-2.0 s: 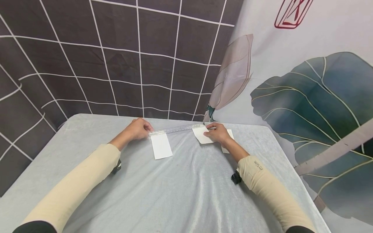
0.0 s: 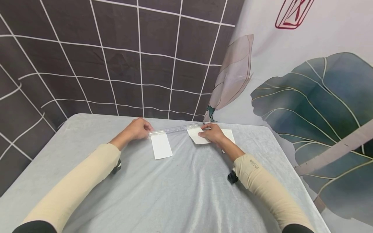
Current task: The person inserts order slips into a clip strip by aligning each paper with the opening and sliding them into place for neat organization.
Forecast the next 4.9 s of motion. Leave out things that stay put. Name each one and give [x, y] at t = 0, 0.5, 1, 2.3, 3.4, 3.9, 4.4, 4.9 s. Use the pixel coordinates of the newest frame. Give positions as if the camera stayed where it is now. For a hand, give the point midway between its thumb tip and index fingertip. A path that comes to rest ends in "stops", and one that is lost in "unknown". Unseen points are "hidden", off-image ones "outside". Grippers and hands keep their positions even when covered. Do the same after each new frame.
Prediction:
white paper order slip: [198, 135] [197, 136] [194, 136] [192, 136] [188, 137] [186, 138] [184, 138] [182, 139]
right hand: [202, 131] [201, 131] [199, 132] [196, 132] [192, 133] [190, 133] [188, 134] [186, 134]

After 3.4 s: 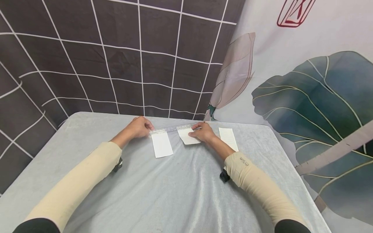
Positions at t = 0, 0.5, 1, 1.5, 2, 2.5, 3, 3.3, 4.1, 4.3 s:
white paper order slip: [188, 136] [186, 137] [184, 137] [182, 138] [181, 138] [180, 138] stops
right hand: [193, 132] [191, 132] [189, 133] [187, 133] [185, 134] [184, 133] [184, 133] [184, 135] stops

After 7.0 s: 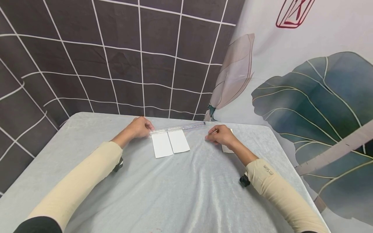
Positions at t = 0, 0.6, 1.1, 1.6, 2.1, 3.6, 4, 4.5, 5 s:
right hand: [210, 136] [214, 137] [217, 137] [221, 137] [224, 139] [231, 138] stops

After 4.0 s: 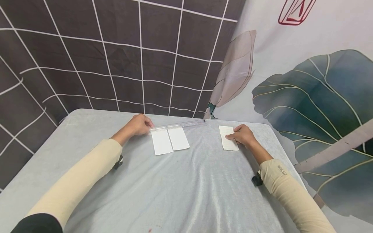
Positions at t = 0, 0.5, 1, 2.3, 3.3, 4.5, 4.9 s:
white paper order slip: [228, 138] [229, 138] [229, 137] [235, 132] [230, 131] [218, 130] [218, 130]
right hand: [234, 134] [234, 136] [233, 135] [241, 127] [236, 126] [224, 125] [225, 125]

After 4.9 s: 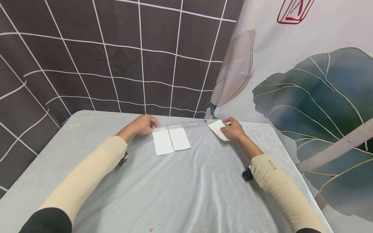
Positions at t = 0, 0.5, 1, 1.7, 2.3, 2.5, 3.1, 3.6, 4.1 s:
white paper order slip: [219, 130] [217, 130] [214, 129] [211, 130] [210, 130] [210, 130] [208, 131] stops
right hand: [226, 125] [223, 126] [220, 124] [218, 125] [216, 125] [215, 126] [214, 126] stops

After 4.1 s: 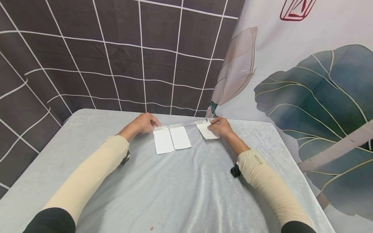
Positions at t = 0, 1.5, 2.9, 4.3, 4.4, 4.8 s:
white paper order slip: [207, 130] [205, 131] [203, 131] [200, 132] stops
right hand: [213, 125] [210, 126] [208, 126] [205, 127] stops

